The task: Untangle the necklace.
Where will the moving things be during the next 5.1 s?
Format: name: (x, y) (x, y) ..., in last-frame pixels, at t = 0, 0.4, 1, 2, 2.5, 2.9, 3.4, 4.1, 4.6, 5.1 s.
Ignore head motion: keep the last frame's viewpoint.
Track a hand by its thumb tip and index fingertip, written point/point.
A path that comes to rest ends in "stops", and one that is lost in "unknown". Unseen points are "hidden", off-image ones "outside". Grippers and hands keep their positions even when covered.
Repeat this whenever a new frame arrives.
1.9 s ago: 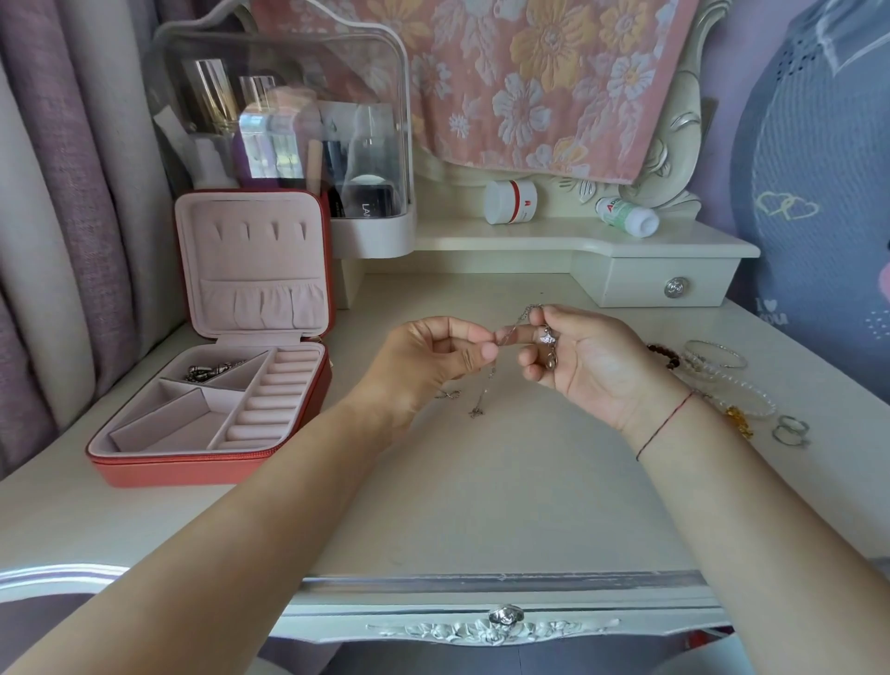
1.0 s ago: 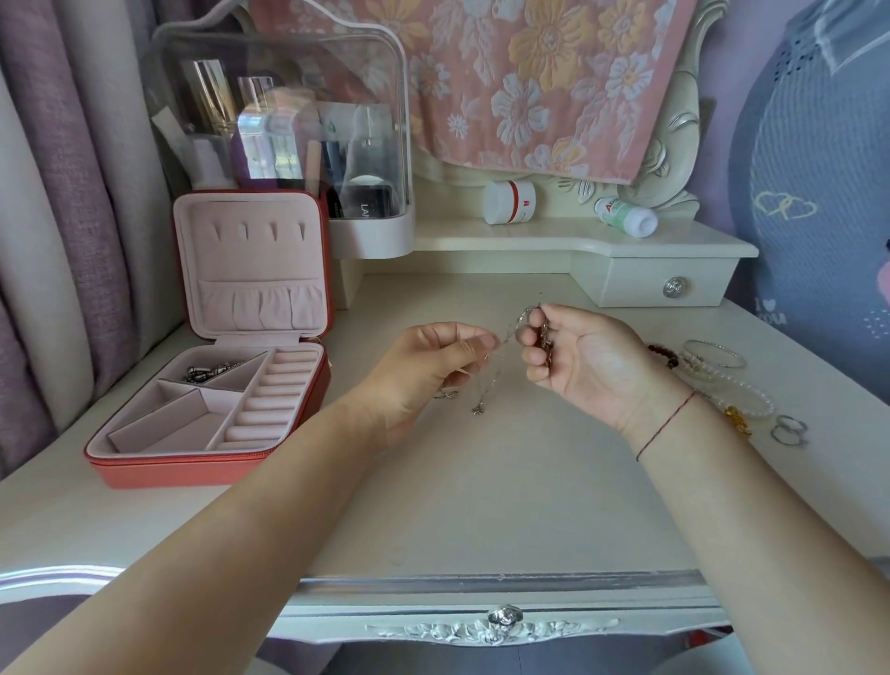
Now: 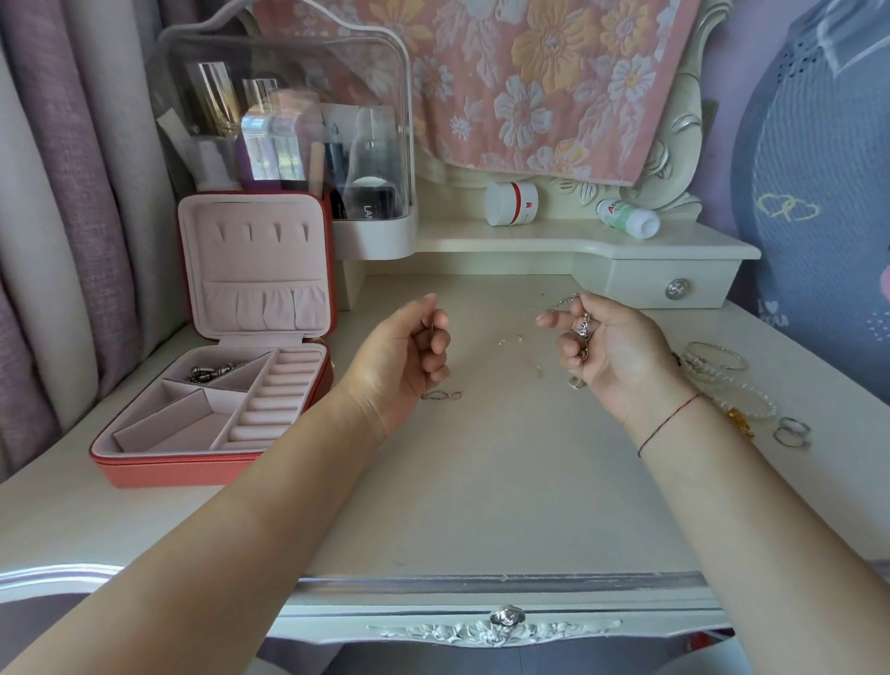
thin silver chain necklace: (535, 334) (536, 315) (519, 336) (517, 329) (519, 330) (515, 329) (532, 315) (530, 322) (522, 313) (570, 310)
left hand: (439, 299)/(443, 325) (474, 323)/(468, 352) (506, 336)/(514, 333) (501, 334)/(509, 342) (492, 344)/(492, 345) (433, 309)/(436, 311) (453, 293)/(449, 319) (456, 327)/(457, 332) (432, 315)/(432, 314) (413, 310)/(417, 300)
right hand: (575, 297)/(577, 310) (575, 276)/(573, 294) (532, 296)/(530, 320) (536, 302)/(554, 324) (544, 300)/(567, 326) (545, 314)/(556, 331) (570, 292)/(579, 309) (584, 271)/(586, 294) stops

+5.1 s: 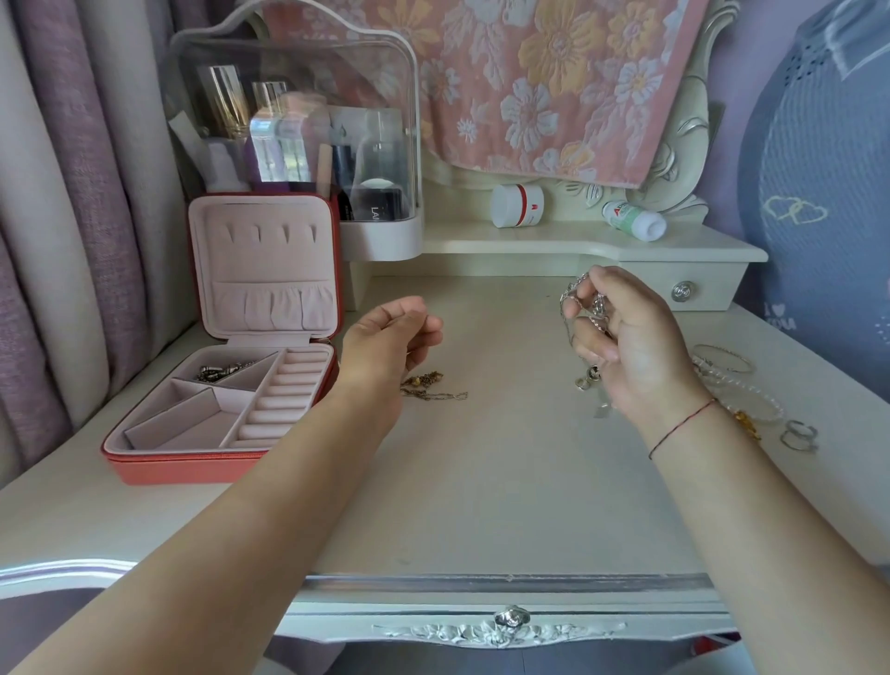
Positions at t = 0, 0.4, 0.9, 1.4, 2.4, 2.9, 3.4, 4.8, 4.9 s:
thin silver chain necklace: (576, 312) (525, 330) (514, 336) (512, 336) (512, 336) (513, 362) (511, 352) (513, 346) (519, 354)
left hand: (420, 311)/(424, 301) (504, 324)/(513, 320) (508, 343)/(509, 338) (503, 330)/(509, 344) (484, 309)/(491, 335) (467, 300)/(470, 326) (452, 292)/(445, 324) (446, 272)/(523, 340) (450, 272)/(531, 349)
right hand: (590, 271)/(589, 293) (550, 286)/(546, 313) (521, 308)/(524, 331) (531, 306)/(530, 329) (546, 297)/(542, 305) (543, 300)/(538, 313) (538, 311)/(535, 324) (523, 312)/(518, 319) (511, 321)/(509, 316)

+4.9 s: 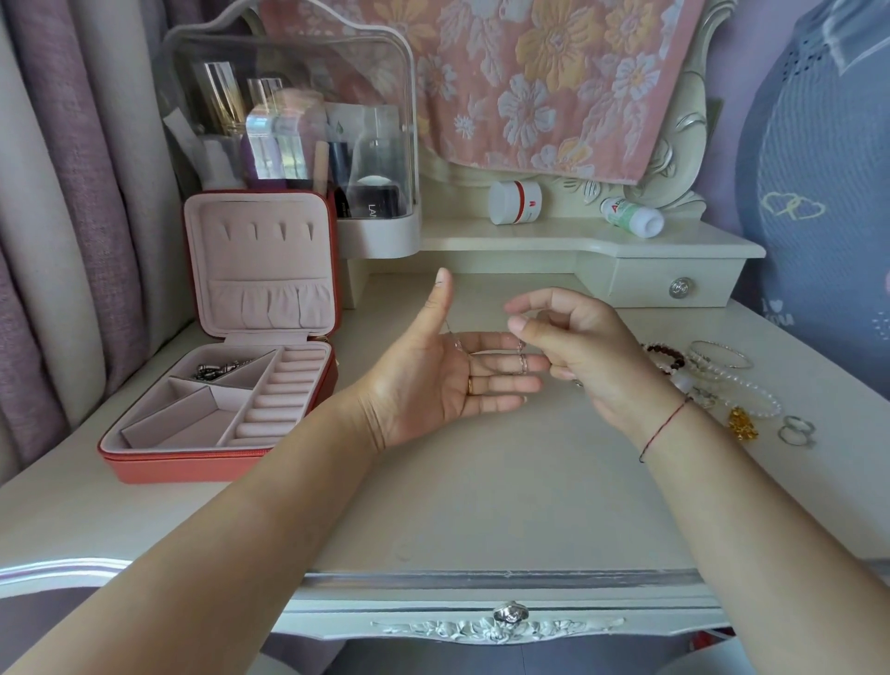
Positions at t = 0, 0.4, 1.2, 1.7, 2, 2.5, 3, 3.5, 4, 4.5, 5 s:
thin silver chain necklace: (517, 351) (496, 340) (489, 330) (510, 353) (513, 350) (516, 337) (505, 350) (524, 342) (531, 333) (527, 348) (518, 357)
left hand: (447, 269)/(529, 346) (457, 281)/(539, 351) (478, 322)/(532, 343) (502, 348)/(505, 345) (491, 331)/(489, 336) (470, 320)/(473, 321) (496, 328)/(495, 339) (469, 322)/(467, 326) (419, 317)/(419, 321) (456, 334)/(469, 332) (514, 347)/(521, 341)
right hand: (508, 318)/(507, 313) (477, 357)/(473, 345) (489, 334)/(492, 339) (503, 326)/(503, 337) (509, 321)/(511, 328) (533, 302)/(535, 305) (486, 334)/(494, 335) (546, 303)/(560, 307) (568, 272)/(578, 292) (553, 302)/(546, 287) (522, 311)/(524, 300)

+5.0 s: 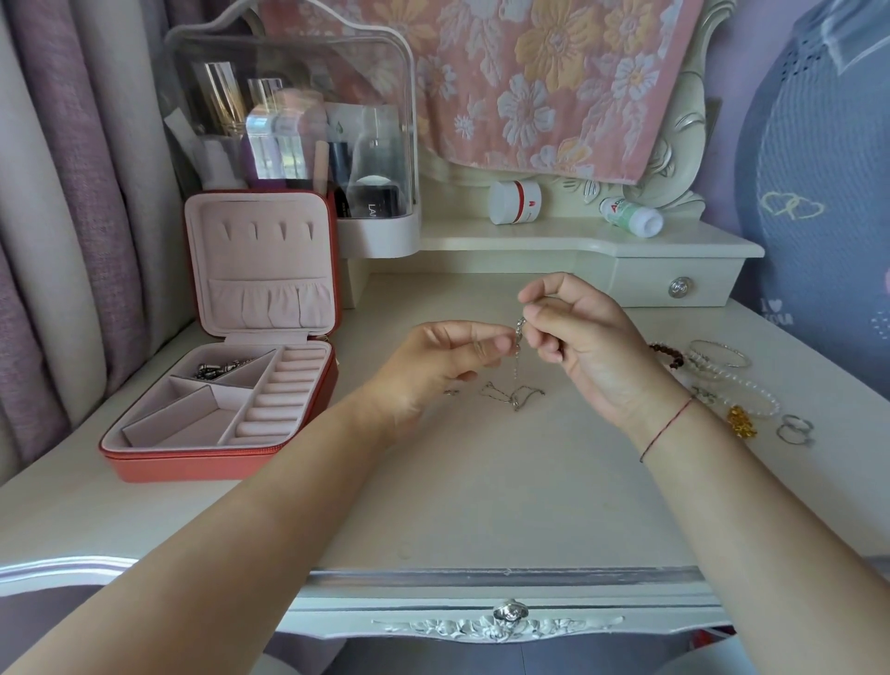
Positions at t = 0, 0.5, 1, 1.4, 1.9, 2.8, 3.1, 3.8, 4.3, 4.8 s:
thin silver chain necklace: (517, 356) (507, 363) (493, 365) (492, 373) (492, 374) (519, 350) (509, 342) (519, 341) (521, 320) (514, 318)
left hand: (514, 346)/(520, 340) (504, 338)/(514, 348) (492, 337)/(497, 343) (494, 343)/(499, 348) (496, 345)/(498, 351) (476, 303)/(474, 341) (445, 285)/(455, 313) (485, 311)/(470, 352) (519, 334)/(526, 338) (485, 330)/(488, 344)
right hand: (521, 310)/(523, 299) (521, 314)/(515, 305) (497, 339)/(497, 333) (495, 354)/(493, 358) (496, 354)/(497, 363) (540, 296)/(542, 306) (538, 298)/(539, 315) (565, 270)/(566, 294) (535, 301)/(514, 302) (542, 303)/(519, 304)

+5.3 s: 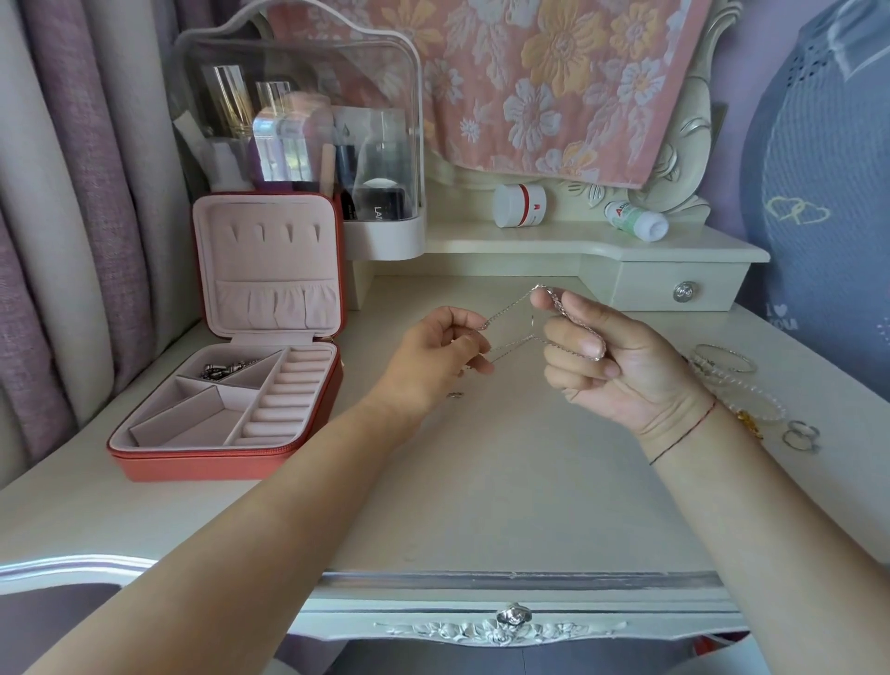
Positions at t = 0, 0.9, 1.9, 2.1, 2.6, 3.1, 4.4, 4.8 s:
thin silver chain necklace: (528, 320) (541, 349) (521, 300) (521, 303) (508, 309) (503, 312) (511, 348) (510, 357)
left hand: (473, 342)/(483, 328) (488, 360)/(515, 329) (459, 311)/(465, 310) (462, 302)/(465, 312) (454, 294)/(456, 305) (447, 287)/(452, 304) (428, 295)/(428, 271) (420, 305)/(421, 288)
right hand: (565, 298)/(530, 300) (548, 304)/(510, 310) (582, 275)/(573, 288) (583, 274)/(570, 286) (560, 285)/(542, 293) (565, 284)/(546, 293) (550, 305)/(551, 338) (539, 326)/(533, 329)

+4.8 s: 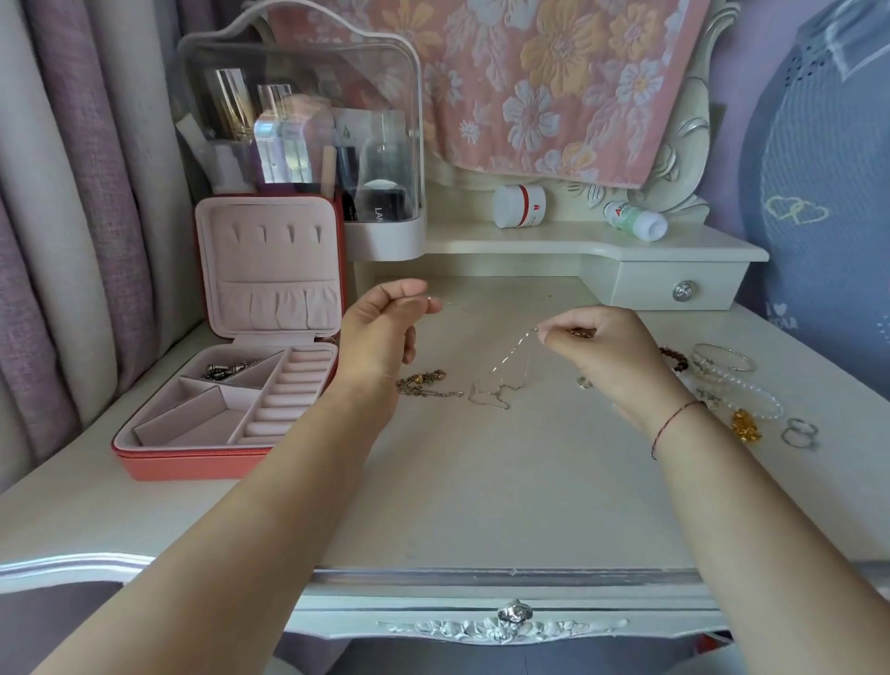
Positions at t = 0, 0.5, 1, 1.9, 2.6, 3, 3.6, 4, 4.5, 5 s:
thin silver chain necklace: (510, 356) (522, 358) (504, 372) (498, 375) (499, 371) (527, 345) (530, 321) (519, 340) (522, 330) (537, 339)
left hand: (421, 305)/(422, 289) (464, 349)/(495, 332) (512, 344)/(513, 341) (498, 344)/(504, 345) (486, 327)/(488, 347) (463, 293)/(443, 328) (450, 294)/(453, 321) (439, 290)/(436, 314) (418, 288)/(414, 313) (420, 289)/(419, 309)
right hand: (539, 326)/(533, 329) (536, 306)/(527, 325) (505, 322)/(495, 330) (499, 341)/(502, 340) (516, 342)/(523, 345) (546, 301)/(557, 304) (583, 285)/(588, 294) (578, 281)/(580, 290) (577, 284)/(578, 291) (568, 292)/(565, 297)

